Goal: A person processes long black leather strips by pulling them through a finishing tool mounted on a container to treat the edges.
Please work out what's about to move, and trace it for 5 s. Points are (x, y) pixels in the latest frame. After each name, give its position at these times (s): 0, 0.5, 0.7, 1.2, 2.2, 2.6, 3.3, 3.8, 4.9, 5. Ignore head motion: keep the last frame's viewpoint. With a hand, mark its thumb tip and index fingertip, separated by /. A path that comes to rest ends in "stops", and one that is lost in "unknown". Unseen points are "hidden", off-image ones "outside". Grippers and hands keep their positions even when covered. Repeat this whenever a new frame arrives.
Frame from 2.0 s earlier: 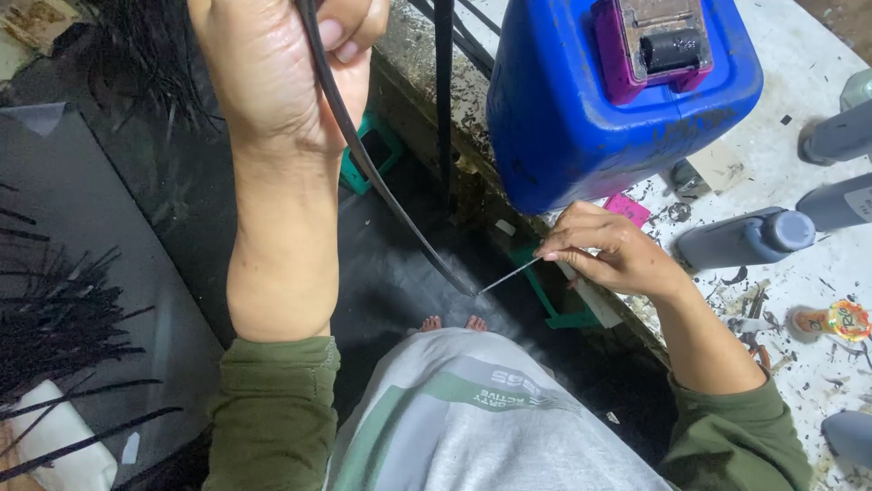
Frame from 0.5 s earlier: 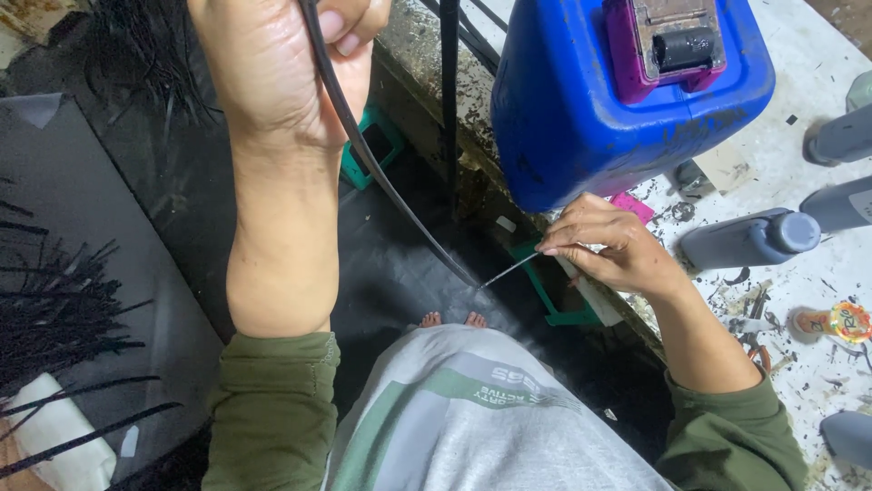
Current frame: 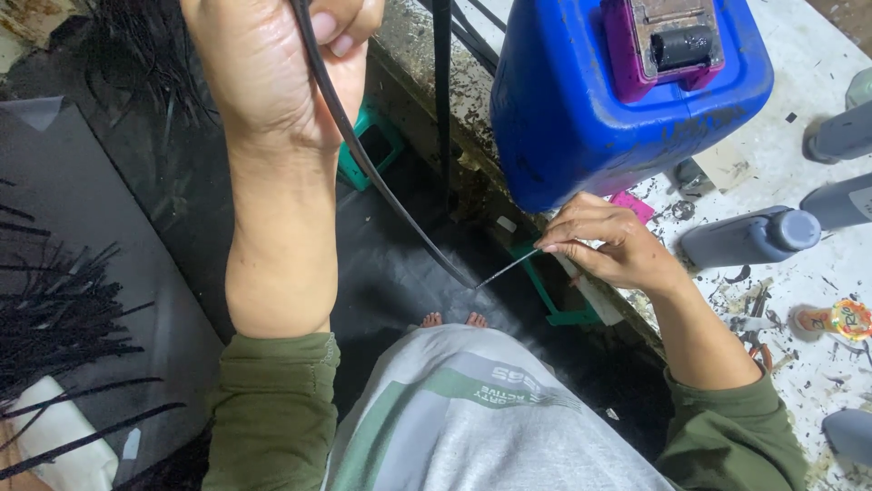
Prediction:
long black leather strip: hidden hidden outside outside hidden hidden (333, 57) (317, 48) outside outside
thin metal applicator stick: (508, 267) (523, 263) (719, 130) (715, 91) (510, 257) (501, 263) (497, 261) (500, 262) (647, 244) (647, 245)
right hand: (546, 251)/(537, 250) (578, 247)/(563, 241) (725, 145)/(727, 138) (720, 119)/(719, 105) (574, 237)/(553, 233) (553, 240)/(534, 238) (538, 243)/(528, 244) (539, 244)/(530, 246) (653, 257)/(655, 253) (653, 257)/(659, 253)

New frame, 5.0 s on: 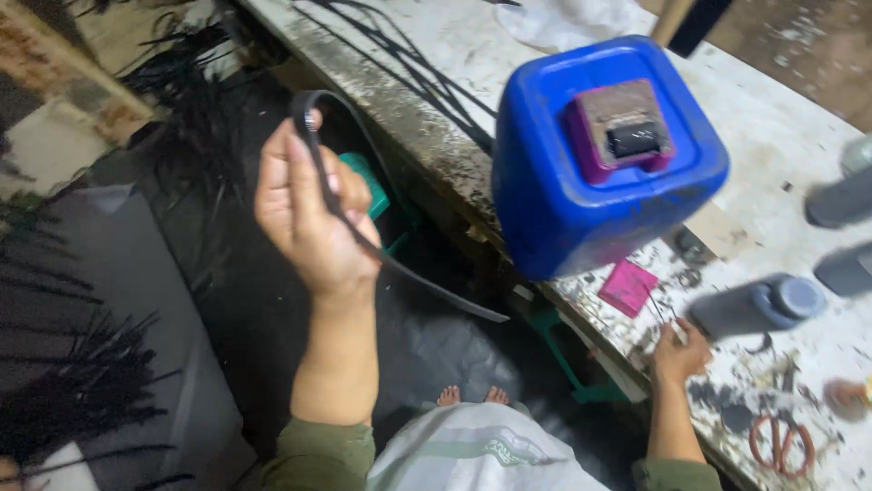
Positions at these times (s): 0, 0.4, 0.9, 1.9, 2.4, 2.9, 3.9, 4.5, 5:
long black leather strip: (302, 105) (293, 131) (261, 182) (341, 267) (319, 273) (361, 263) (516, 488) outside outside
left hand: (297, 146)/(313, 120) (290, 168)/(306, 139) (258, 210)/(265, 188) (329, 289)/(337, 292) (444, 375)/(507, 382) unknown
right hand: (667, 324)/(673, 320) (470, 350)/(459, 322) (485, 272)/(480, 268) (395, 231)/(398, 247) (343, 230)/(360, 249) (380, 236)/(398, 255) (490, 472)/(505, 453) outside outside

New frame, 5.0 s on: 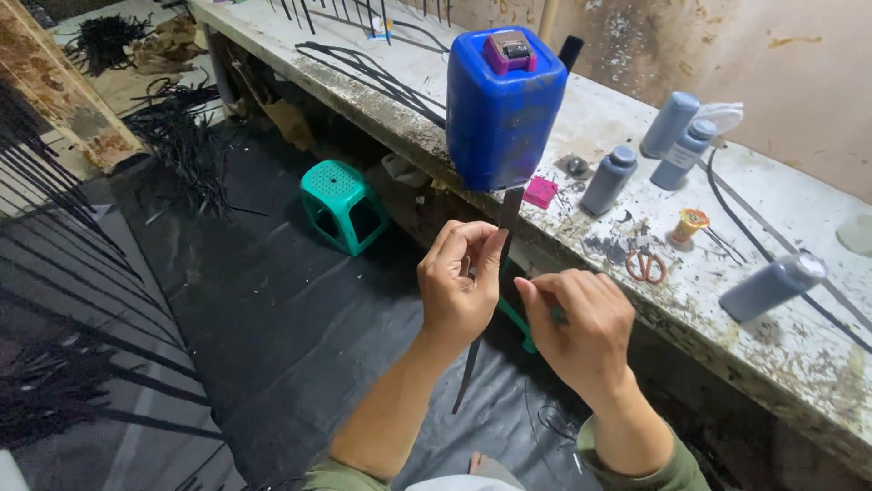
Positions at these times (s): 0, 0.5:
long black leather strip: (489, 297) (467, 374)
left hand: (501, 234)/(500, 235) (480, 291)/(481, 297)
right hand: (525, 281)/(528, 293) (542, 346)/(543, 356)

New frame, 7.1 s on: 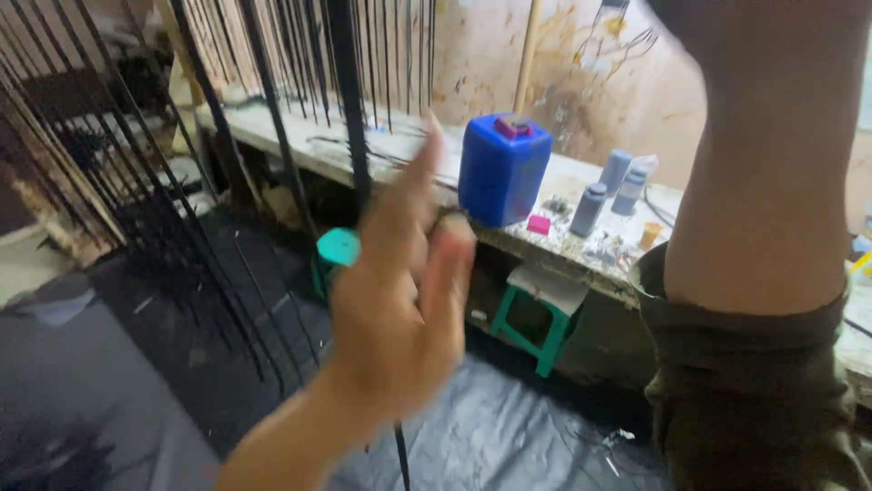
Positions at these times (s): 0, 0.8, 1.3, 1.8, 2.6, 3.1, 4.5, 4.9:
long black leather strip: hidden hidden hidden hidden hidden (368, 159) (374, 140) (371, 135)
left hand: (453, 231)/(422, 138) outside (672, 262)/(666, 261) (569, 167)/(557, 153) (470, 143)/(470, 145) (432, 173)/(429, 170) (392, 104)/(397, 108) (395, 99)/(401, 100)

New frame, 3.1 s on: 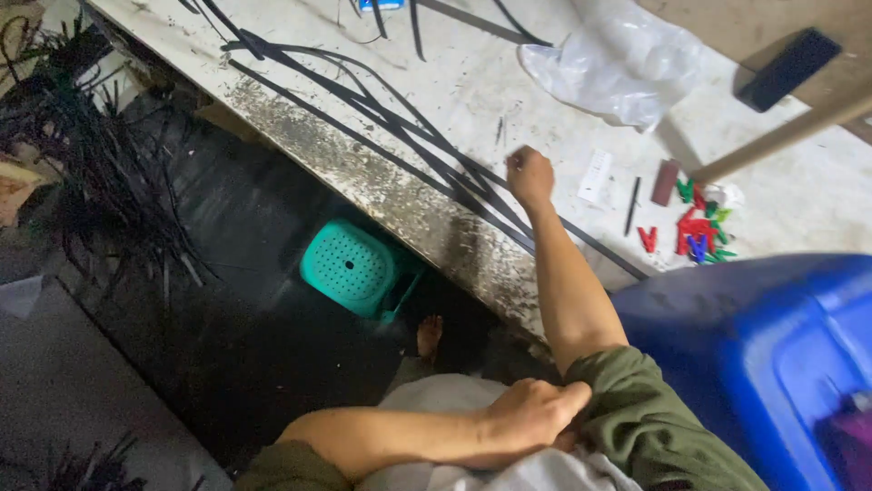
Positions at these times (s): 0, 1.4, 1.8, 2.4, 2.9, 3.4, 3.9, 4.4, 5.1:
long black leather strip: (395, 123) (407, 139) (399, 131) (439, 130) (470, 148) (605, 237) (753, 270) (769, 322) (759, 330)
left hand: (575, 428)/(567, 409) (475, 168)/(490, 173) (490, 163)/(512, 162) (493, 116)/(520, 108) (524, 152)/(553, 144) (740, 302)/(748, 297) outside outside outside
right hand: (511, 159)/(511, 161) (508, 199)/(509, 187) (523, 189)/(525, 176) (546, 205)/(556, 188) (613, 303)/(608, 283) (774, 413)/(783, 402) outside outside outside

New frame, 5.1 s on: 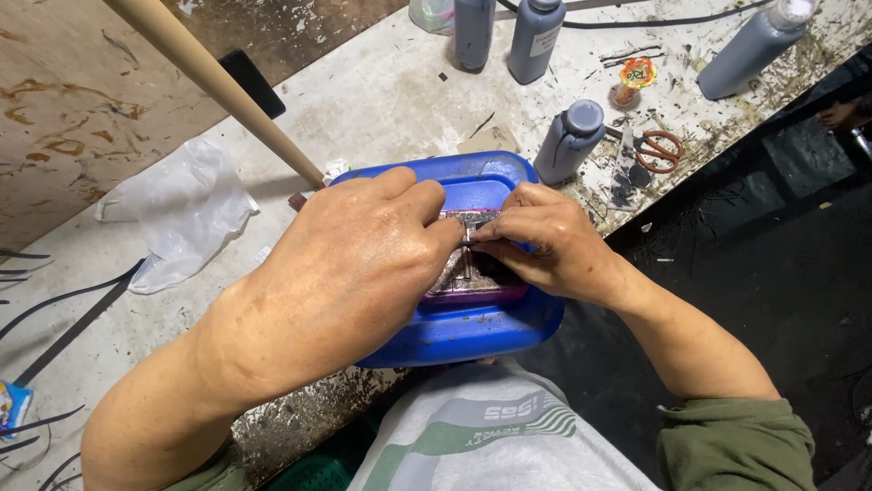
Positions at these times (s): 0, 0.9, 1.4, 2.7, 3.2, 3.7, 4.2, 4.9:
long black leather strip: (395, 245) (281, 242) (315, 220) (332, 227) (331, 246) (331, 252) (332, 260) (334, 266)
left hand: (415, 245)/(422, 256) (397, 257)/(401, 242) (460, 248)/(465, 245) (464, 254)/(493, 246) (463, 257)/(493, 245) (468, 258)/(499, 246) (461, 259)/(494, 244) (468, 260)/(496, 247)
right hand: (482, 245)/(474, 236) (484, 244)/(489, 239) (502, 241)/(512, 244) (522, 240)/(528, 244) (569, 242)/(572, 243) (512, 240)/(520, 245) (561, 239)/(567, 243) (522, 242)/(529, 249)

